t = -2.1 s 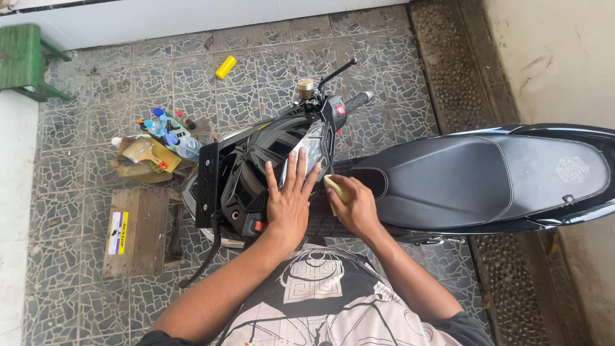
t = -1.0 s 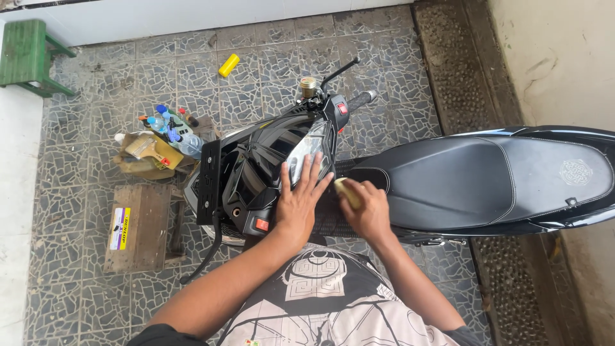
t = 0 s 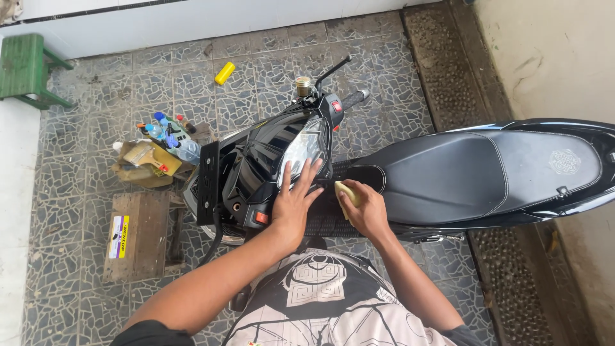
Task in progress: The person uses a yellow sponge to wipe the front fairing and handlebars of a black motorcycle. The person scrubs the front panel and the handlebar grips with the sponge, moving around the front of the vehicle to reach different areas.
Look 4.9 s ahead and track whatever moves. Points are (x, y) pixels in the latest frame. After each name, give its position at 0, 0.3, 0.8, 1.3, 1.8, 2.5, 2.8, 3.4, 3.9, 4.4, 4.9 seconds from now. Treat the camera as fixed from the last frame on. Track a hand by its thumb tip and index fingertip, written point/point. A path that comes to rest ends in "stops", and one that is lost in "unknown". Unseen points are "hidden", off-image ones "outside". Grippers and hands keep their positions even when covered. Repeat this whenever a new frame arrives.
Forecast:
yellow sponge: (347, 193) (338, 186) (332, 188) (327, 190) (317, 186) (317, 187) (322, 187) (289, 194) (297, 194) (318, 173) (321, 165)
left hand: (306, 205)/(320, 188) (301, 215)/(311, 194) (292, 204)/(307, 169) (293, 199)/(302, 167) (288, 194)/(298, 175) (290, 194)/(271, 149) (287, 203)/(274, 150) (276, 199)/(272, 147) (281, 204)/(273, 149) (287, 195)/(272, 147) (289, 197)/(274, 147)
right hand: (340, 193)/(341, 183) (330, 191)/(332, 175) (326, 194)/(325, 182) (321, 195)/(320, 184) (309, 191)/(308, 179) (310, 193)/(310, 181) (320, 195)/(317, 183) (282, 203)/(279, 192) (291, 203)/(288, 192) (316, 178)/(313, 165) (317, 169)/(316, 156)

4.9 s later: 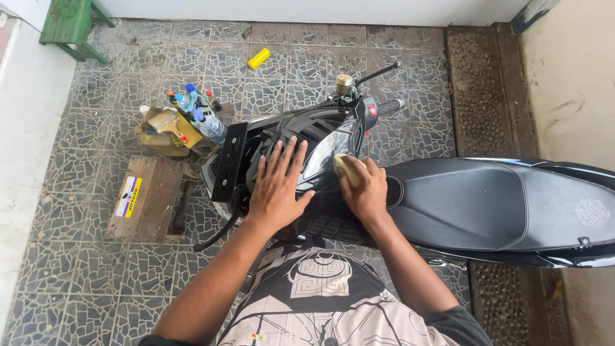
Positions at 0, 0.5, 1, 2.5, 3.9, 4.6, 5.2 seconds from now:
yellow sponge: (346, 169) (335, 176) (325, 190) (281, 195) (306, 231) (307, 221) (305, 218)
left hand: (309, 194)/(305, 143) (287, 181)/(301, 146) (281, 169)/(289, 150) (272, 221)/(260, 179) (281, 219)/(269, 176) stops
right hand: (341, 172)/(342, 159) (329, 179)/(331, 163) (319, 195)/(319, 179) (273, 197)/(271, 187) (301, 229)/(301, 218) (300, 219)/(301, 208) (298, 217)/(298, 207)

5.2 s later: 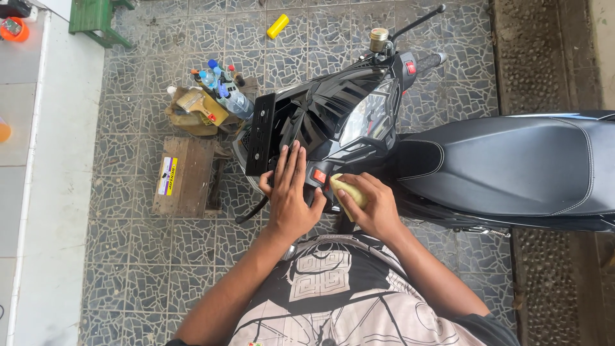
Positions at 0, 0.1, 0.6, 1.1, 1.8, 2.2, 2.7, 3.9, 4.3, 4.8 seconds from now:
yellow sponge: (347, 191) (347, 192) (345, 192) (344, 193) (342, 196) (349, 188) (332, 189) (350, 195) (359, 202) (340, 197)
left hand: (317, 191)/(304, 149) (317, 190)/(304, 149) (319, 193)/(305, 150) (319, 191)/(304, 150) (320, 198)/(306, 151) (314, 203)/(307, 150) (312, 208)/(308, 152) (318, 193)/(318, 152) (318, 191)/(319, 151) (312, 212)/(316, 150)
right hand: (339, 191)/(338, 180) (339, 192)/(337, 181) (337, 193)/(335, 181) (335, 193)/(334, 182) (334, 196)/(333, 185) (343, 188)/(344, 175) (326, 195)/(330, 178) (351, 185)/(353, 172) (357, 194)/(360, 182) (338, 191)/(341, 178)

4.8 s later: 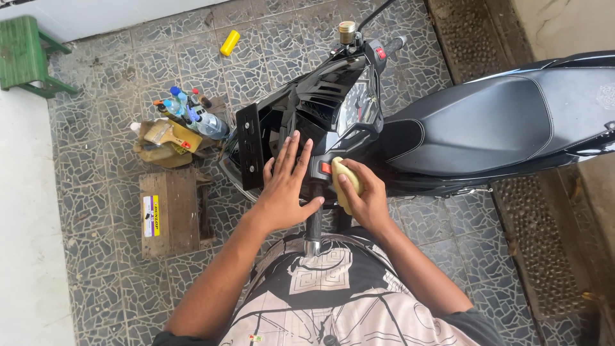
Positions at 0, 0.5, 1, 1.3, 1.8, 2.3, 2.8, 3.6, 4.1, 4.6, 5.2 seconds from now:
yellow sponge: (344, 182) (343, 187) (328, 190) (325, 219) (311, 234) (327, 222) (329, 225) (327, 231) (330, 224) (329, 228) (327, 215)
left hand: (321, 201)/(312, 141) (315, 212)/(310, 143) (318, 204)/(307, 156) (313, 224)/(308, 179) (314, 266)/(299, 201) (306, 226)/(304, 221) (304, 226)/(294, 238) (305, 225)/(301, 234) (306, 223)/(303, 235) (302, 226)/(305, 232) (298, 220)/(294, 238)
right hand: (341, 176)/(340, 163) (338, 187)/(340, 172) (320, 197)/(318, 183) (318, 227)/(313, 215) (306, 244)/(301, 232) (320, 227)/(316, 213) (321, 227)/(318, 214) (319, 234)/(315, 220) (323, 232)/(321, 215) (322, 228)/(319, 215) (318, 217)/(317, 201)

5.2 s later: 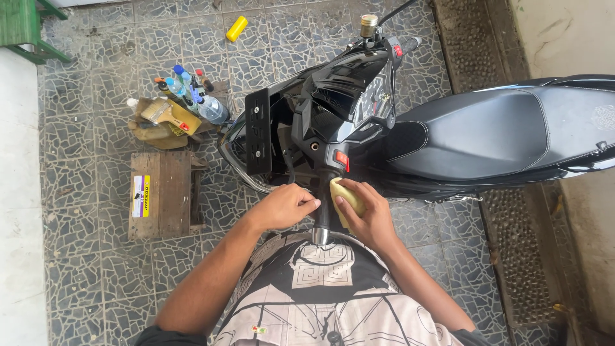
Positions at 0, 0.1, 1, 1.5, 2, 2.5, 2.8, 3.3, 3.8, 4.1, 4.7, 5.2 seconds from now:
yellow sponge: (346, 197) (347, 197) (345, 197) (345, 197) (346, 197) (346, 198) (345, 198) (345, 199) (344, 199) (344, 200) (345, 202) (339, 219)
left hand: (312, 201)/(307, 219) (314, 201)/(311, 216) (322, 211)/(317, 212) (322, 219)/(315, 218) (320, 217)/(314, 217) (318, 220)/(308, 222) (322, 221)/(309, 222) (326, 221)/(308, 223) (320, 221)/(311, 221) (320, 221)/(313, 218) (318, 219)/(312, 219) (314, 220)/(316, 215)
right hand: (337, 198)/(337, 183) (336, 197)/(337, 182) (336, 199)/(335, 184) (336, 199)/(336, 184) (337, 199)/(338, 184) (337, 200)/(338, 185) (337, 200)/(338, 186) (336, 201)/(337, 187) (335, 202)/(336, 186) (335, 203)/(336, 186) (337, 205)/(336, 189) (331, 227)/(329, 211)

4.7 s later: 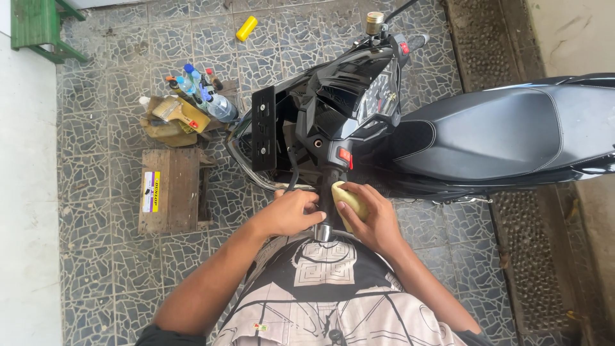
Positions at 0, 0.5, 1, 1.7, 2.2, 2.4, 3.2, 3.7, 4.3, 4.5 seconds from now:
yellow sponge: (348, 200) (341, 217) (326, 224) (359, 195) (374, 191) (376, 192) (382, 142) (375, 132) (380, 89) (390, 82)
left hand: (321, 217)/(315, 217) (317, 217)/(319, 213) (303, 211)/(310, 214) (334, 222)/(324, 219) (337, 216)/(331, 218) (337, 219)/(329, 220) (361, 162)/(357, 129) (362, 141)/(355, 110) (369, 121)/(354, 73) (377, 112)/(365, 64)
right hand: (340, 203)/(340, 187) (333, 225)/(332, 209) (320, 234)/(313, 223) (353, 201)/(349, 187) (367, 195)/(364, 180) (370, 196)/(367, 181) (373, 148)/(375, 131) (368, 143)/(365, 129) (373, 98)/(372, 86) (380, 88)/(380, 77)

